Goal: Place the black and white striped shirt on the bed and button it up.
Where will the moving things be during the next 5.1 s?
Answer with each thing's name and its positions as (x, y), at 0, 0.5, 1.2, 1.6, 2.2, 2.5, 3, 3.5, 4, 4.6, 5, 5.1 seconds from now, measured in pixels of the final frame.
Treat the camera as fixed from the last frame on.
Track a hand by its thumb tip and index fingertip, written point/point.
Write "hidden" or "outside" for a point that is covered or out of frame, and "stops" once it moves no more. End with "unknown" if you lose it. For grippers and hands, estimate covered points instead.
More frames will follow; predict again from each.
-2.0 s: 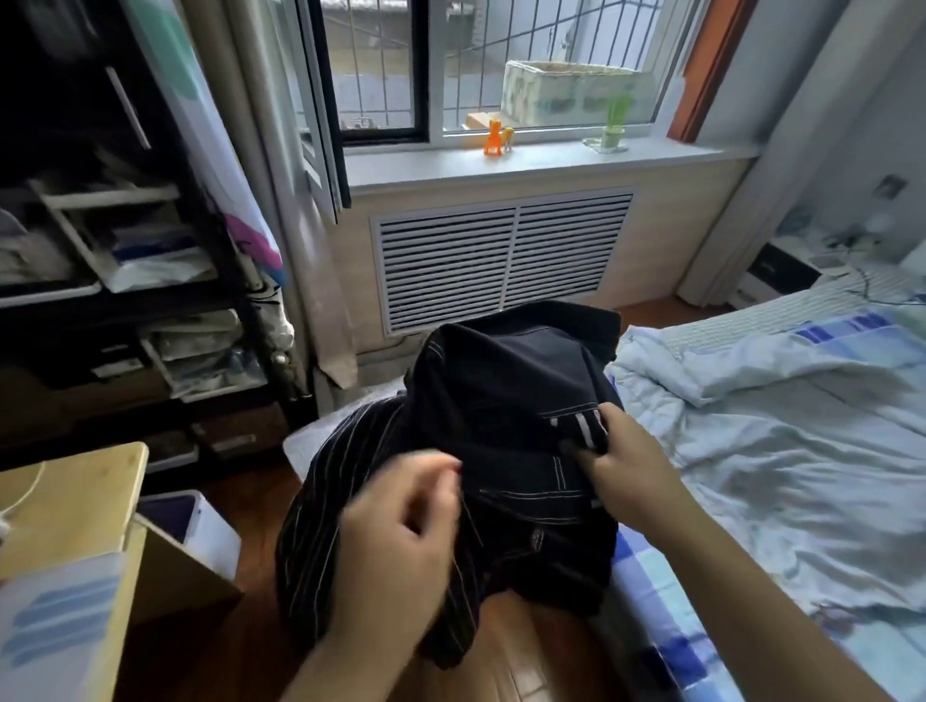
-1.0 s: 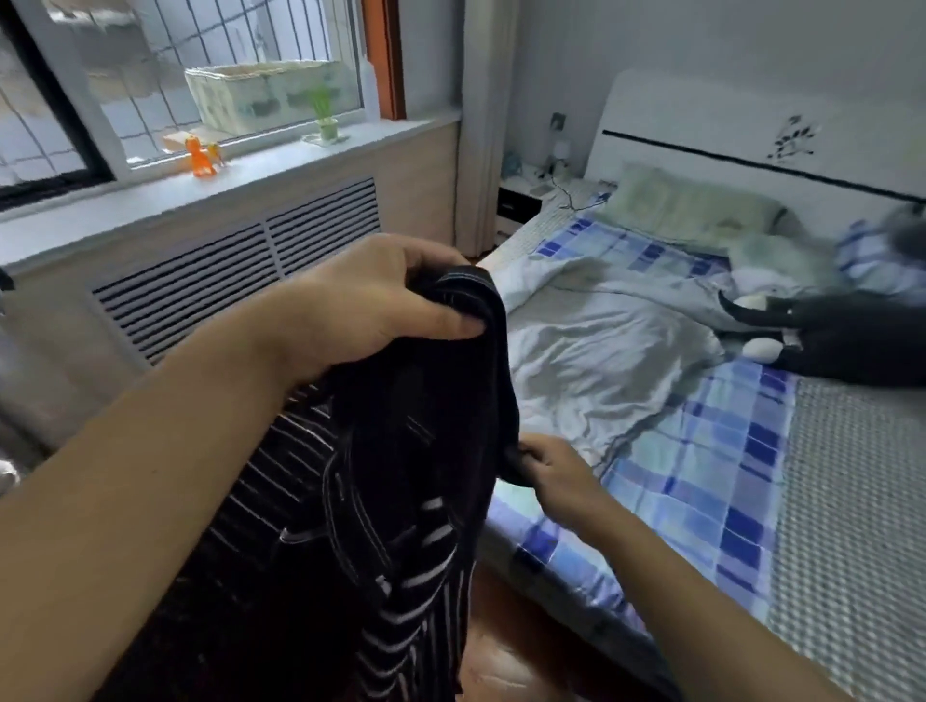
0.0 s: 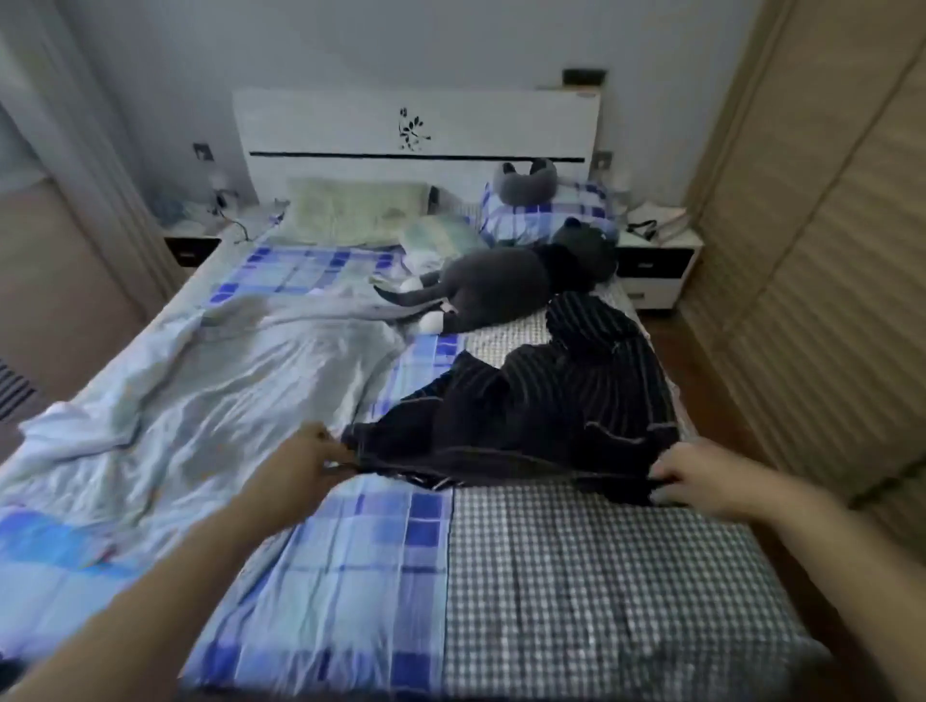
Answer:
black and white striped shirt: (528, 405) (474, 491) (374, 565) (284, 574) (351, 563) (325, 566) (364, 557) outside outside (591, 511) (510, 475) (504, 484)
left hand: (349, 471)/(365, 462) (314, 587)/(298, 586) outside (204, 588)/(218, 571) (222, 676)/(261, 587) (167, 582)/(197, 561) (354, 635)/(402, 662) (394, 563)/(434, 536) (823, 569)/(583, 578) (465, 306)/(449, 316) (464, 440)/(442, 425) (452, 487)/(435, 486)
right hand: (650, 495)/(661, 506) (504, 638)/(511, 652) (266, 568)/(263, 577) (270, 452)/(215, 472) (402, 510)/(403, 515) (476, 382)/(503, 404) (472, 650)/(421, 626) (705, 529)/(762, 526) outside (694, 323)/(721, 337) (574, 428)/(569, 396) (588, 484)/(581, 460)

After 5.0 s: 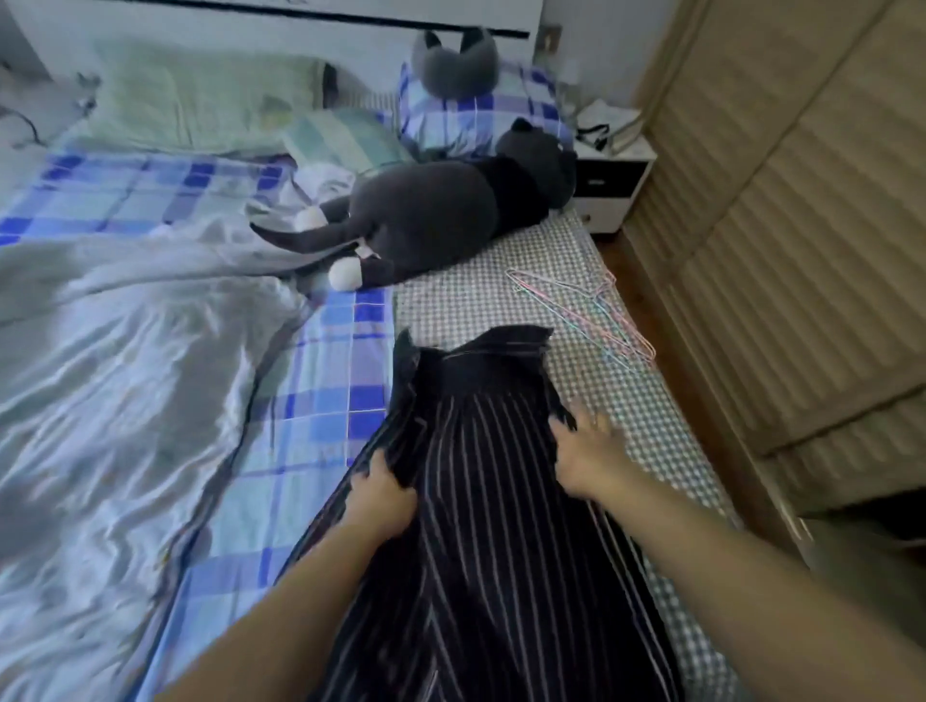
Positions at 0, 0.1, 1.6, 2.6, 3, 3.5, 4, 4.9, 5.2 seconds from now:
black and white striped shirt: (485, 536) (472, 531) (496, 484) (435, 565) (439, 549) (430, 526) (488, 556) (495, 572) (480, 557)
light blue wire hanger: (579, 316) (579, 316) (527, 315) (450, 430) (470, 434) (487, 430) (470, 483) (470, 539) (414, 456)
left hand: (413, 489)/(377, 459) (400, 550)/(374, 536) (516, 463)/(494, 457) (116, 650)/(99, 658) (294, 475)/(271, 468) (309, 405)/(321, 412) (439, 599)/(436, 599) (414, 538)/(421, 532) (369, 473)/(379, 463)
right hand: (570, 457)/(556, 406) (586, 527)/(570, 484) (601, 370)/(593, 373) (518, 458)/(509, 473) (522, 454)/(525, 430) (512, 405)/(506, 414) (498, 450)/(490, 461) (508, 417)/(515, 399) (594, 377)/(584, 374)

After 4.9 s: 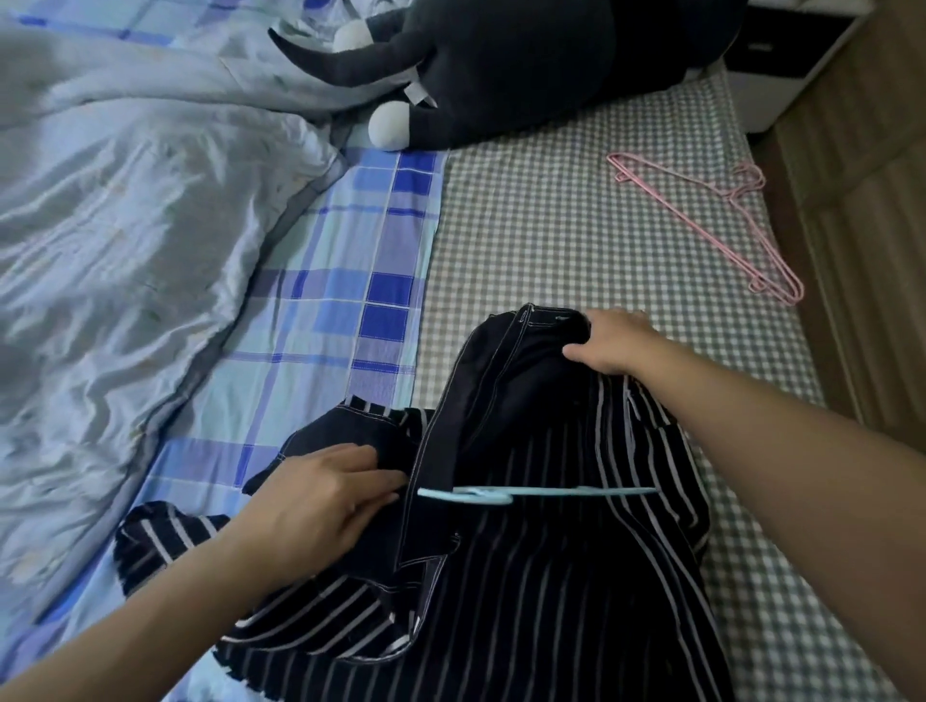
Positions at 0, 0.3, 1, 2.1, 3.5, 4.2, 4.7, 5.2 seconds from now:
black and white striped shirt: (506, 550) (490, 528) (492, 469) (471, 486) (533, 495) (515, 538) (528, 515) (522, 509)
light blue wire hanger: (485, 494) (431, 373) (486, 277) (523, 275) stops
left hand: (395, 489)/(410, 480) (345, 386)/(368, 374) (409, 229)/(419, 232) (286, 521)/(266, 462) (393, 581)/(391, 554) (429, 566)/(398, 571) (346, 606)/(347, 582) (390, 571)/(391, 583)
right hand: (569, 347)/(584, 324) (715, 311)/(699, 304) (544, 442)/(538, 409) (533, 502)/(558, 454) (580, 619)/(595, 569) (713, 597)/(685, 620) (578, 640)/(584, 588) (428, 627)/(451, 533)

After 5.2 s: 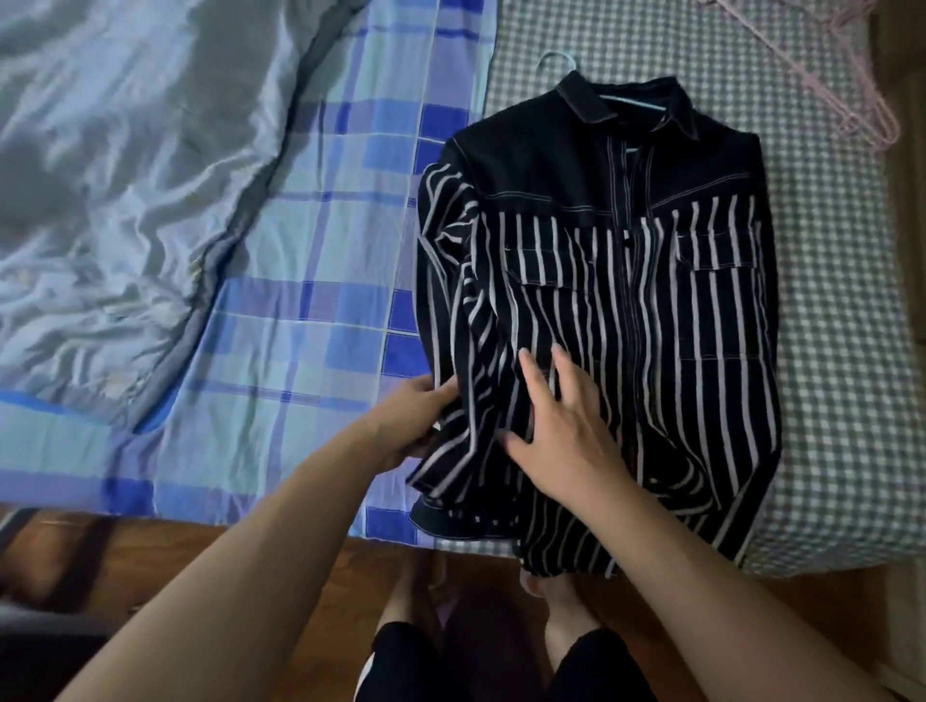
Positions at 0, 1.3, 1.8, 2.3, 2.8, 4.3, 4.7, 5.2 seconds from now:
black and white striped shirt: (600, 326) (582, 323) (582, 324) (578, 332) (592, 340) (589, 390) (587, 388) (589, 482)
left hand: (467, 384)/(464, 400) (335, 472)/(337, 466) (459, 425)/(438, 419) (494, 466)/(486, 435) (500, 452)/(491, 427) (552, 333)/(554, 329) (553, 338)/(546, 333) (573, 546)/(550, 503)
right hand: (507, 428)/(529, 348) (623, 439)/(631, 405) (670, 440)/(667, 420) (766, 500)/(769, 491) outside (642, 287)/(640, 276) (612, 276)/(617, 264) (643, 498)/(653, 464)

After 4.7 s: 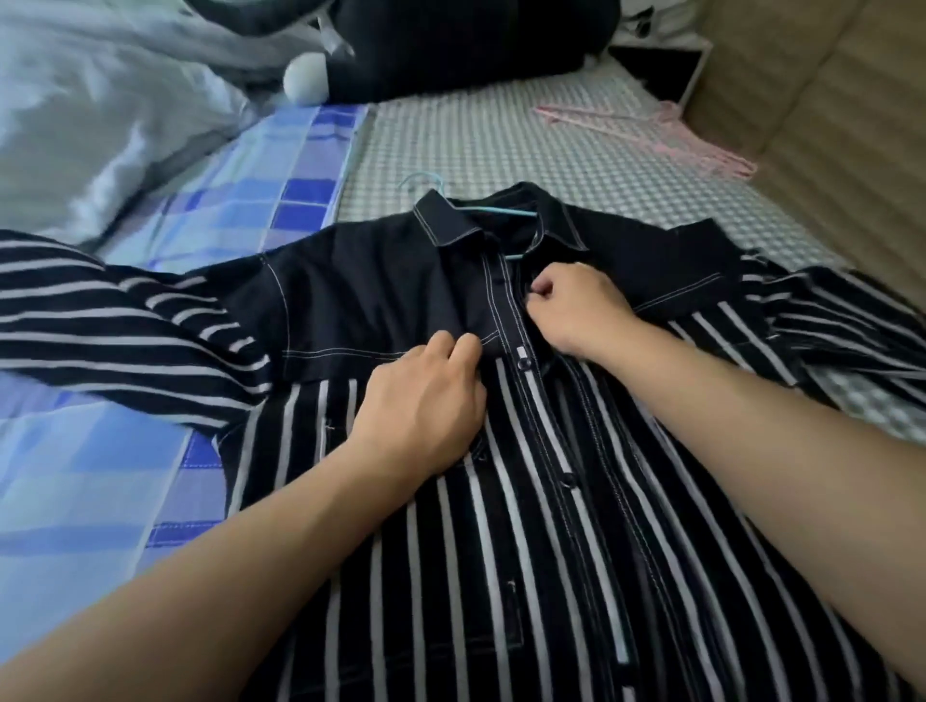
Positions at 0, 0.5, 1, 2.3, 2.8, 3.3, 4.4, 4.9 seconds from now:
black and white striped shirt: (543, 449) (590, 589) (611, 668) (541, 486) (528, 502) (510, 503) stops
left hand: (470, 369)/(458, 366) outside/(529, 673) outside (512, 336)/(507, 346) (501, 369)/(496, 358) (488, 355)/(505, 362) (496, 366)/(484, 362) (493, 366)/(494, 362)
right hand: (529, 290)/(532, 284) (704, 600)/(688, 522) outside (529, 362)/(563, 340) (549, 323)/(574, 323) (509, 367)/(535, 361) (513, 370)/(535, 360) (503, 373)/(517, 365)

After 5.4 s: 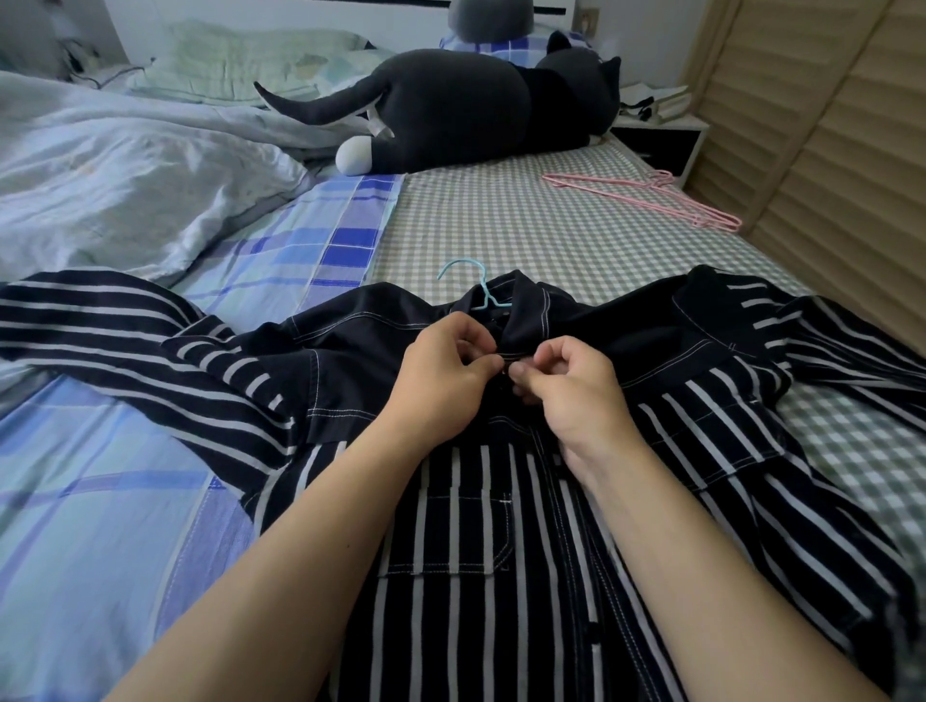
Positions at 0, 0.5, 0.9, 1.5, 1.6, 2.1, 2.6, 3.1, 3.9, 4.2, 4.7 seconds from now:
black and white striped shirt: (514, 485) (527, 478) (533, 462) (548, 455) (548, 452) (568, 534) (573, 547) (559, 508) (551, 488) stops
left hand: (499, 359)/(490, 353) (506, 355)/(508, 343) (473, 333)/(450, 325) (482, 365)/(471, 327) (482, 366)/(470, 331) (562, 457)/(533, 396) (602, 495)/(541, 444) (564, 395)/(552, 411) (534, 388)/(532, 395) (531, 394)/(538, 394) (524, 390)/(531, 391)
right hand: (513, 370)/(529, 366) (623, 325)/(611, 301) (576, 307)/(554, 319) (562, 247)/(559, 254) (561, 287)/(567, 302) (734, 455)/(665, 402) (611, 413)/(602, 400) (583, 390)/(575, 385) (556, 371)/(554, 378) (535, 371)/(530, 383) (537, 388)/(536, 392)

